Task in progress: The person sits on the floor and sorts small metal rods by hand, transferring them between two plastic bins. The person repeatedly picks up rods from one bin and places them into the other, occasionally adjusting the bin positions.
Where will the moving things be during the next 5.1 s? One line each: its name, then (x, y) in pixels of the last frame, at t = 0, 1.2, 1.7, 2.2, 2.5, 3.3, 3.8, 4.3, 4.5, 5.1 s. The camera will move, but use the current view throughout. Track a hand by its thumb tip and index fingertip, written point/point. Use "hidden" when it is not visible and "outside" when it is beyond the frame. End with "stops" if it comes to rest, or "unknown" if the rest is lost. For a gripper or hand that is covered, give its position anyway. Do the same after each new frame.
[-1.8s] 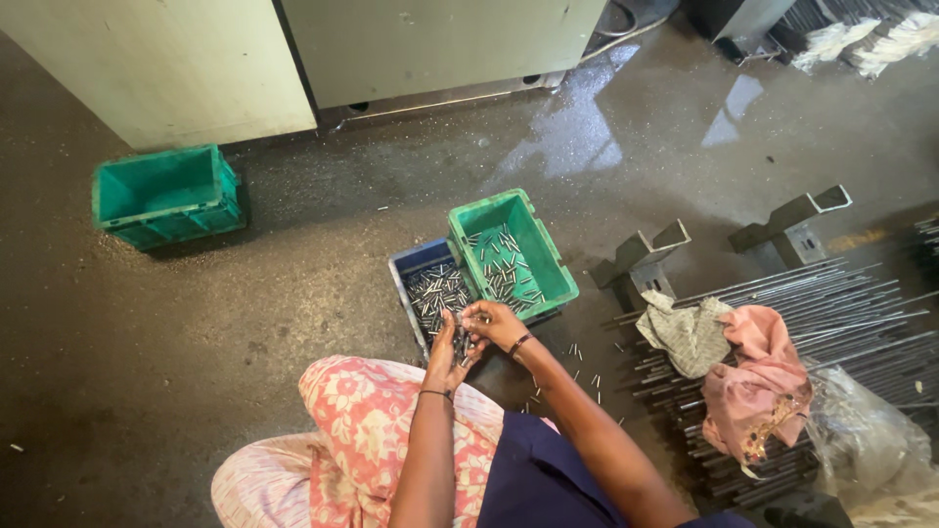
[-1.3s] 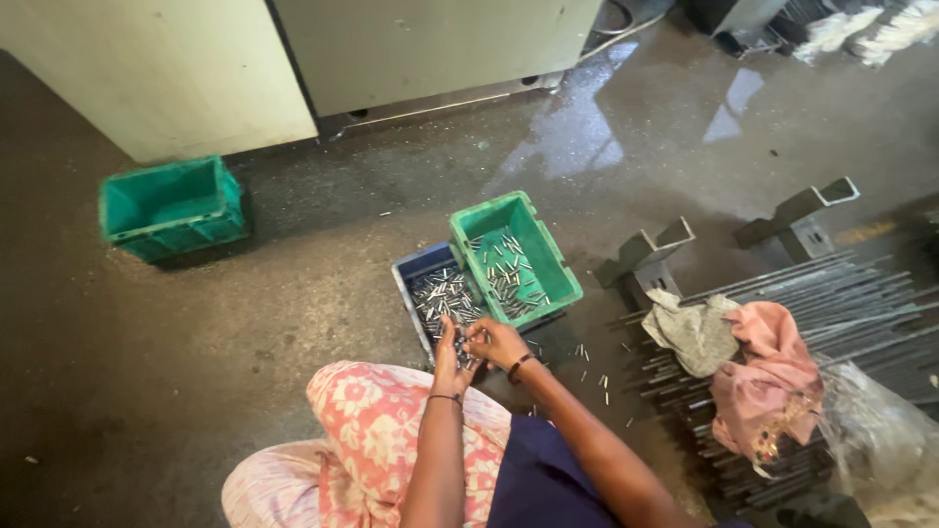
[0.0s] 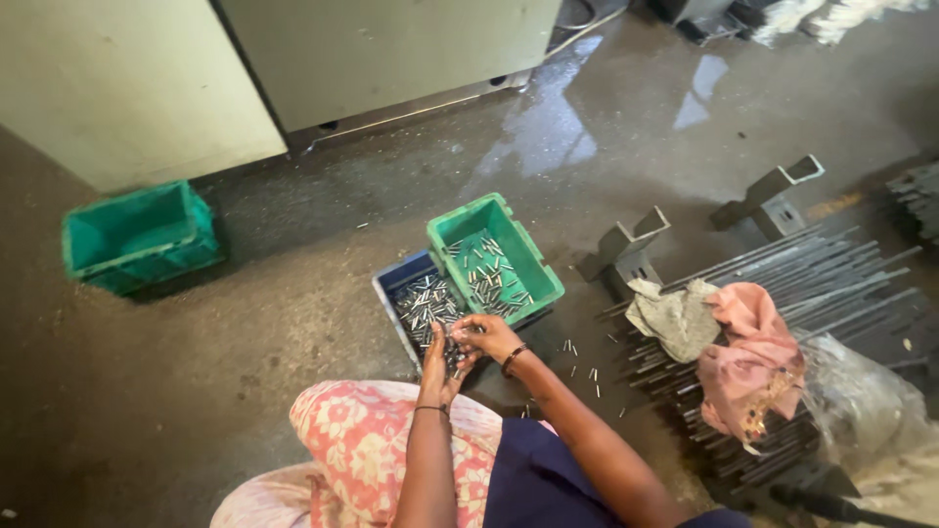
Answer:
first handful of small metal rods: (453, 356) (458, 350) (457, 352) (445, 340) (444, 340) (461, 354) (466, 355) (455, 348) stops
left hand: (432, 324)/(459, 333) (445, 317)/(467, 325) (446, 318)/(467, 328) (415, 315)/(436, 320) (415, 319)/(439, 323) (445, 322)/(465, 324) (453, 321)/(471, 326) (436, 322)/(463, 319) stops

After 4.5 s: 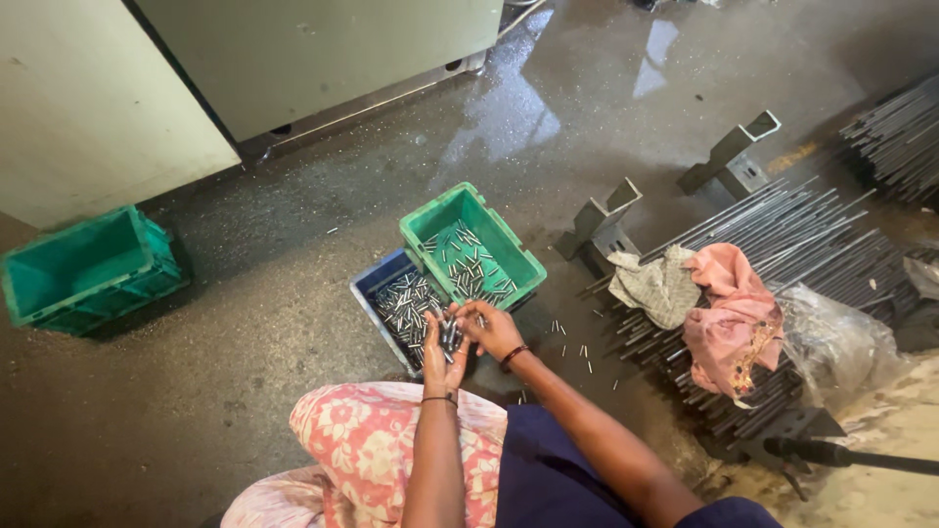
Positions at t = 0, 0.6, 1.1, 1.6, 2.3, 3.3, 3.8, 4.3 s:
right hand: (460, 323)/(463, 315) (457, 317)/(452, 315) (454, 331)/(461, 315) (459, 332)/(454, 318) (472, 308)/(466, 306) (455, 325)/(454, 314) (446, 325)/(441, 320) (443, 322)/(442, 322)

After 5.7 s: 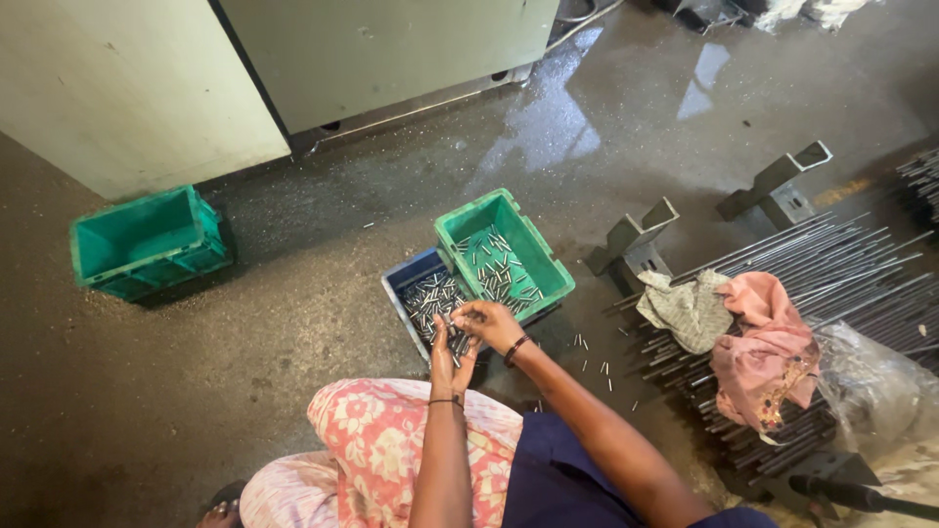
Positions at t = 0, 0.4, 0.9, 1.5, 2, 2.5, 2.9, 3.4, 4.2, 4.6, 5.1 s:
right hand: (459, 322)/(456, 316) (463, 318)/(460, 321) (464, 323)/(458, 317) (458, 330)/(467, 322) (466, 329)/(467, 323) (467, 333)/(472, 324) (463, 325)/(458, 323) (483, 297)/(474, 311) (472, 322)/(469, 317) (469, 330)/(467, 325) (473, 320)/(470, 321)

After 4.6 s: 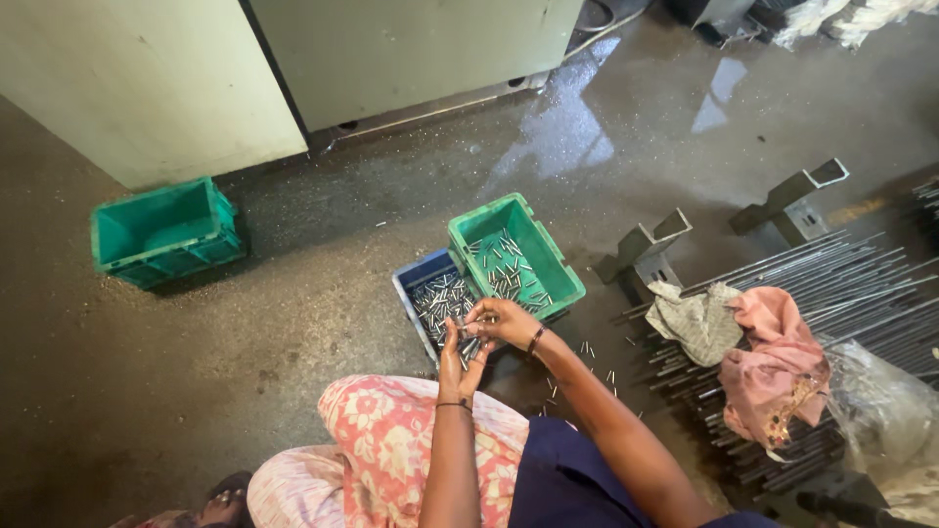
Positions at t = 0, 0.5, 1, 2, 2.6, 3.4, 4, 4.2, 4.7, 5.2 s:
right hand: (474, 329)/(472, 324) (479, 319)/(476, 321) (474, 322)/(475, 322) (468, 344)/(476, 329) (473, 321)/(466, 320) (477, 335)/(471, 330) (471, 324)/(468, 320) (487, 302)/(481, 317) (472, 335)/(467, 337) (468, 322)/(464, 323)

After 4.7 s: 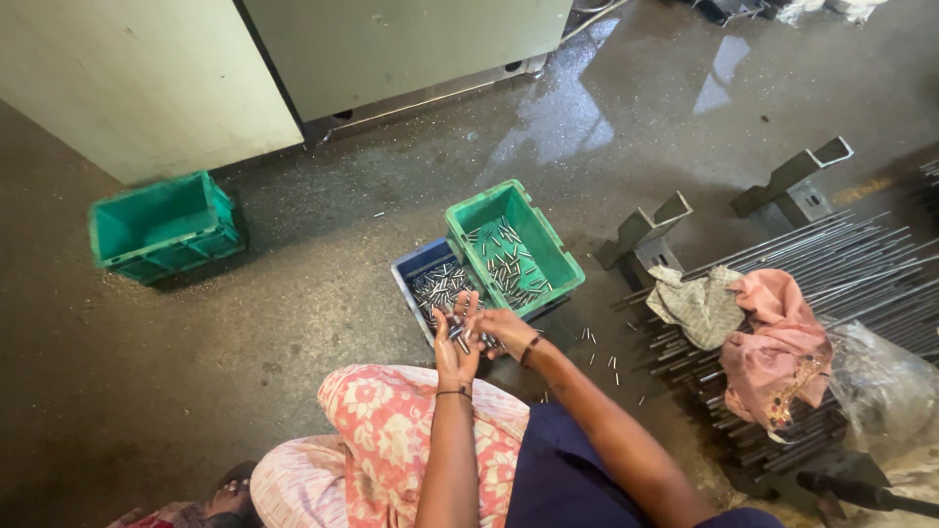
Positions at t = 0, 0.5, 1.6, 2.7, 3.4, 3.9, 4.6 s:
left hand: (433, 309)/(461, 294) (445, 311)/(473, 298) (442, 309)/(467, 302) (439, 311)/(463, 301) (446, 307)/(475, 300) (441, 308)/(471, 297) (447, 308)/(480, 296)
right hand: (474, 326)/(470, 328) (470, 313)/(466, 313) (474, 314)/(468, 310) (466, 318)/(470, 313) (473, 312)/(467, 311) (489, 292)/(482, 312) (477, 319)/(471, 313)

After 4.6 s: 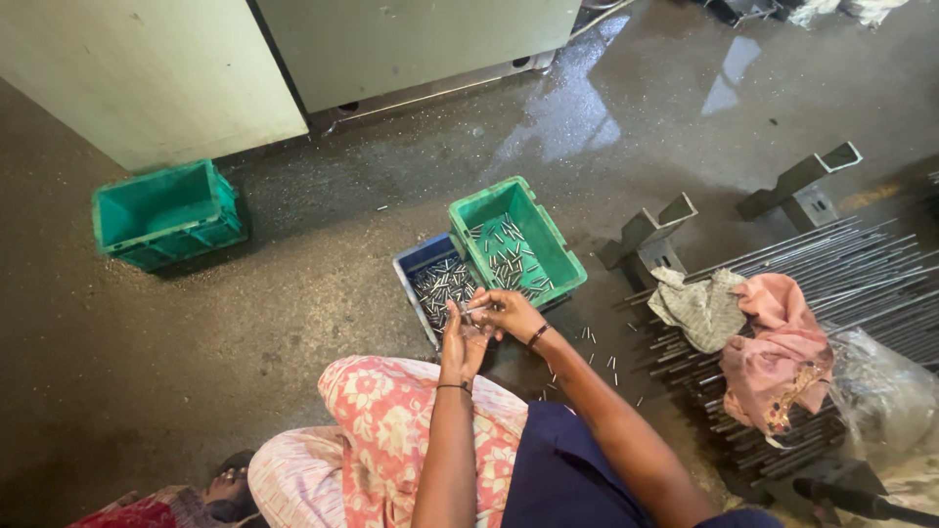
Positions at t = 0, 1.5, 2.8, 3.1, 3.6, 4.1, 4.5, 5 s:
second handful of small metal rods: hidden hidden hidden (506, 295) (521, 280) (527, 273) (482, 327) (475, 334)
left hand: (449, 303)/(482, 292) (465, 307)/(462, 306) (472, 307)/(470, 308) (472, 310)/(471, 311) (468, 310)/(469, 310) (459, 310)/(460, 302) (457, 312)/(464, 301) (449, 316)/(460, 302)
right hand: (479, 315)/(473, 309) (479, 264)/(473, 245) (505, 325)/(488, 292) (495, 319)/(487, 292) (510, 256)/(515, 259) (535, 245)/(525, 252) (493, 305)/(486, 309) (461, 331)/(463, 326)

